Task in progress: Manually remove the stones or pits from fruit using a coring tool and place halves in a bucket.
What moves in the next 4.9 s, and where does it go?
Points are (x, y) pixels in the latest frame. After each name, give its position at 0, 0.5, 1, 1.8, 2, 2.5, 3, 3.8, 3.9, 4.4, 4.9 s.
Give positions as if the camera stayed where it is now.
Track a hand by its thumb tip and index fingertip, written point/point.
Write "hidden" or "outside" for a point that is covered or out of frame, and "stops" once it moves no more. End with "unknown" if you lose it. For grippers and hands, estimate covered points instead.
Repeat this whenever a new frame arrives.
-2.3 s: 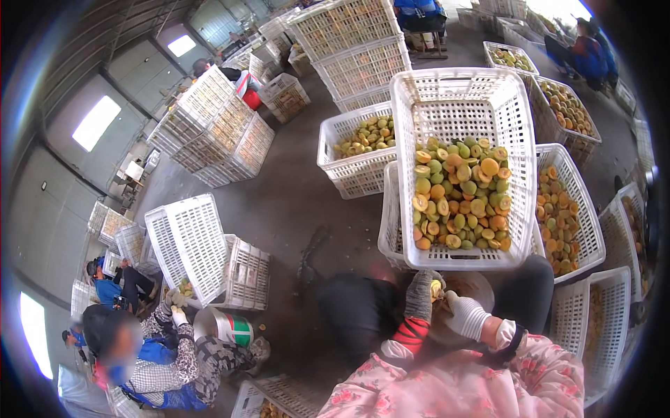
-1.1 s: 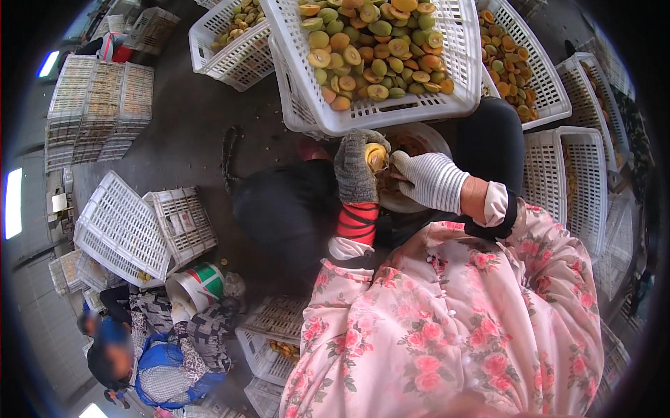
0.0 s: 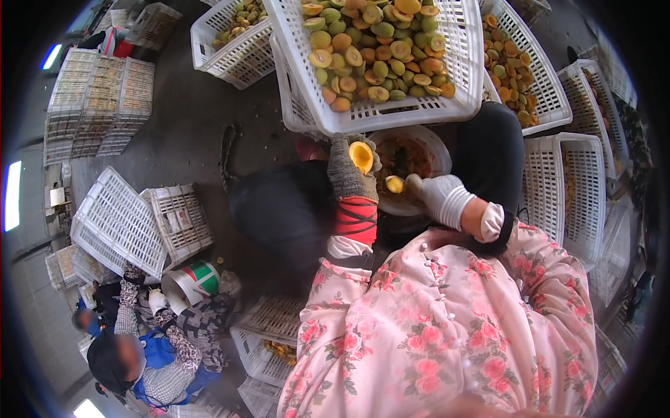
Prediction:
metal coring tool: (403, 185) (403, 141) (381, 85) (377, 112) (391, 139) (394, 159) (391, 176) (400, 194) (410, 183) (410, 159) (406, 144)
yellow-orange fruit half: (361, 157) (397, 166) hidden hidden hidden hidden hidden hidden hidden hidden hidden
yellow-green fruit half: hidden hidden hidden (371, 123) (374, 146) (377, 154) (377, 163) (364, 161) (362, 162) (385, 158) (405, 171)
left hand: (338, 135)/(356, 138) (392, 153)/(390, 137) (381, 144)/(389, 140) (357, 138)/(363, 129) (350, 137)/(369, 132) (345, 139)/(369, 137) (356, 140)/(381, 147) (343, 135)/(368, 143) (341, 136)/(363, 142) (404, 156)/(395, 148) (383, 143)/(398, 140)
right hand: (418, 203)/(418, 189) (416, 156)/(414, 147) (393, 98)/(396, 86) (382, 129)/(391, 119) (397, 163)/(404, 147) (405, 179)/(407, 161) (397, 198)/(403, 187) (412, 209)/(409, 191) (425, 197)/(421, 181) (435, 172)/(430, 160) (422, 163)/(424, 152)

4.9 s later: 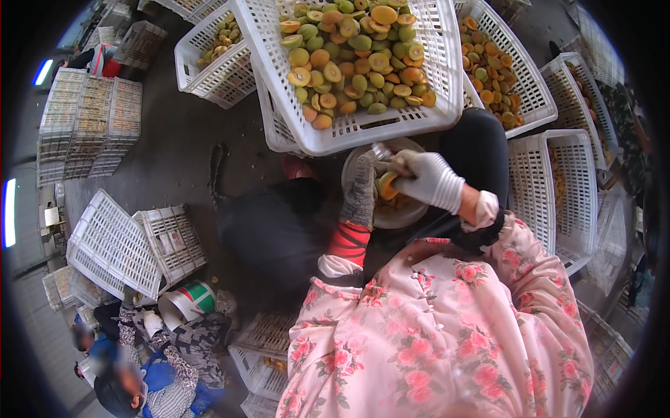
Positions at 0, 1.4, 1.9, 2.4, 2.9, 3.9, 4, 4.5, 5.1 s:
metal coring tool: (388, 158) (394, 96) (372, 145) (380, 180) (376, 195) (383, 200) (378, 205) (373, 162) (378, 126)
yellow fruit half: hidden hidden (367, 169) (366, 174) (359, 185) (365, 188) (358, 187) (367, 181) hidden
left hand: (364, 158)/(380, 153) (370, 158)/(380, 158) (361, 155)/(369, 147) (335, 153)/(370, 157) (325, 156)/(362, 157) (336, 153)/(370, 160) (325, 152)/(359, 154) (344, 146)/(367, 142) (364, 164)/(373, 162)
right hand: (406, 176)/(406, 164) (399, 113)/(402, 100) (383, 168)/(385, 151) (396, 196)/(397, 179) (389, 212)/(391, 197) (389, 226)/(395, 218) (386, 223)/(393, 210) (388, 184)/(389, 166) (405, 95)/(409, 93)

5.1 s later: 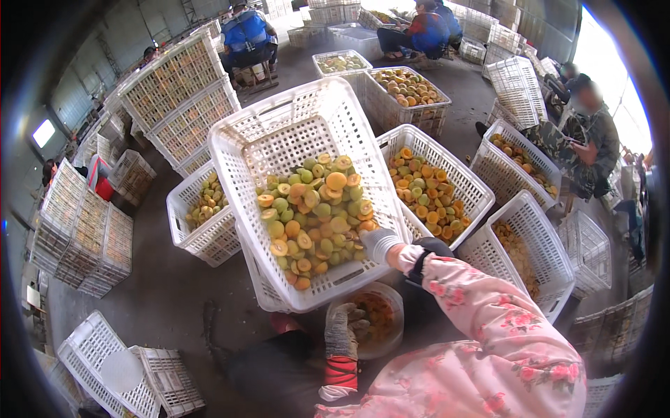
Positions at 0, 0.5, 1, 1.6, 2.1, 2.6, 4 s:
metal coring tool: (347, 277) (346, 255) (352, 315) (355, 316) (355, 327) (363, 335) (360, 277)
left hand: (342, 309)/(349, 306) (330, 304)/(342, 299) (316, 307)/(335, 300) (321, 306)/(337, 300) (326, 307)/(343, 308) (313, 305)/(333, 304) (331, 302)/(350, 300)
right hand: (363, 244)/(367, 241) (354, 259)/(361, 256) (364, 325)/(365, 314) (371, 325)/(368, 311) (357, 339)/(361, 332) (376, 343)/(373, 329) (362, 280)/(362, 274)

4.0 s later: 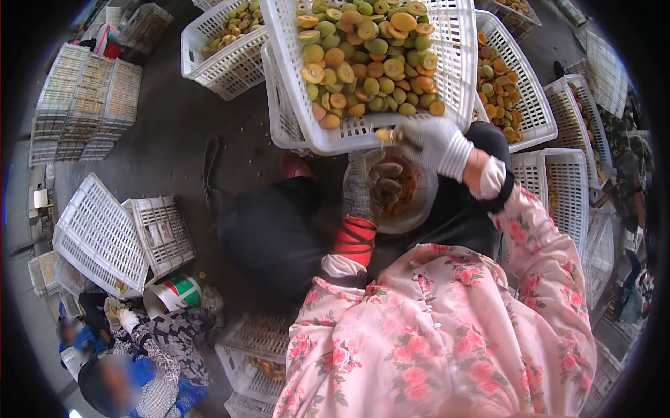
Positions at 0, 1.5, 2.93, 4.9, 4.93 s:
metal coring tool: (403, 136) (380, 199) (407, 59) (389, 140) (387, 141)
yellow-orange fruit half: (385, 135) (371, 182) hidden hidden hidden
left hand: (360, 156)/(383, 159) (351, 155)/(372, 168) (373, 160)/(384, 162) (382, 163)/(368, 142) (382, 166)/(368, 143)
right hand: (405, 141)/(407, 133) (383, 216)/(388, 212) (398, 75)/(407, 70) (389, 160)/(387, 161) (388, 163)/(386, 163)

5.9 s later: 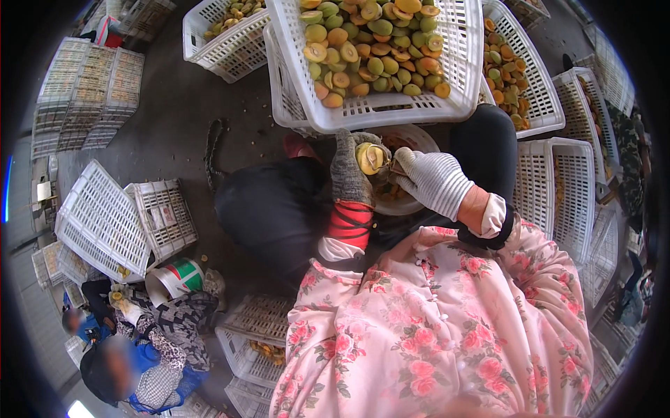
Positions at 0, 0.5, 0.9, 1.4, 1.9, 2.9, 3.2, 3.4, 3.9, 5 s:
metal coring tool: (389, 165) (387, 166) (381, 164) (383, 176) (384, 181) (404, 147) (395, 136) (508, 48) hidden (392, 151)
green-skinned fruit half: (370, 158) (371, 155) (366, 159) (372, 160) (370, 168) (381, 166) (395, 166) (498, 67) hidden hidden
large orange fruit half: (408, 4) (408, 4) (408, 4) (408, 4) (408, 4) (408, 4) (408, 4) (408, 4) hidden (375, 138)
left hand: (335, 133)/(370, 138) (359, 138)/(374, 143) (346, 129)/(368, 142) (365, 136)/(373, 145) (368, 142)/(382, 149) (388, 143)/(379, 130) (368, 133)/(392, 136) (378, 135)/(384, 135) (386, 140)/(391, 140) (351, 134)/(365, 127)
right hand: (402, 177)/(407, 162) (392, 187)/(394, 173) (389, 180)/(393, 166) (384, 198)/(382, 194) (388, 208)/(405, 206) (419, 169)/(421, 151) (414, 155)/(414, 145) (494, 76)/(504, 57) (413, 7)/outside (404, 167)/(409, 150)

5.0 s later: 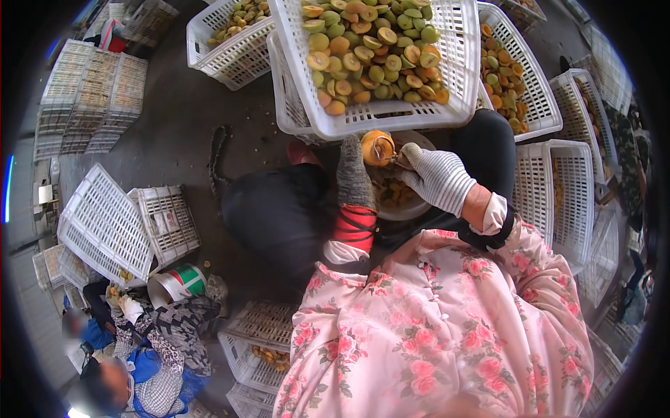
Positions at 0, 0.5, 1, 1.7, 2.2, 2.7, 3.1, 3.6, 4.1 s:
metal coring tool: (394, 159) (388, 175) (389, 189) (384, 206) (393, 145) (430, 50) (416, 54) (395, 112) (382, 156)
large orange fruit half: (377, 147) (374, 160) (379, 171) (352, 157) (389, 172) hidden hidden hidden hidden
green-skinned fruit half: hidden hidden hidden hidden hidden hidden hidden (394, 145) (365, 157)
left hand: (354, 143)/(367, 136) (357, 151)/(367, 140) (378, 157)/(385, 158) (332, 133)/(356, 139) (384, 157)/(384, 141) (380, 146)/(386, 145) (375, 145)/(382, 145) (371, 137)/(383, 130) (373, 147)/(363, 136)
right hand: (405, 174)/(410, 157) (391, 197)/(401, 185) (396, 210)/(400, 199) (400, 214)/(402, 201) (405, 164)/(406, 151) (436, 59)/(440, 52) (420, 73)/(428, 74) (404, 149)/(402, 143) (393, 173)/(397, 153)

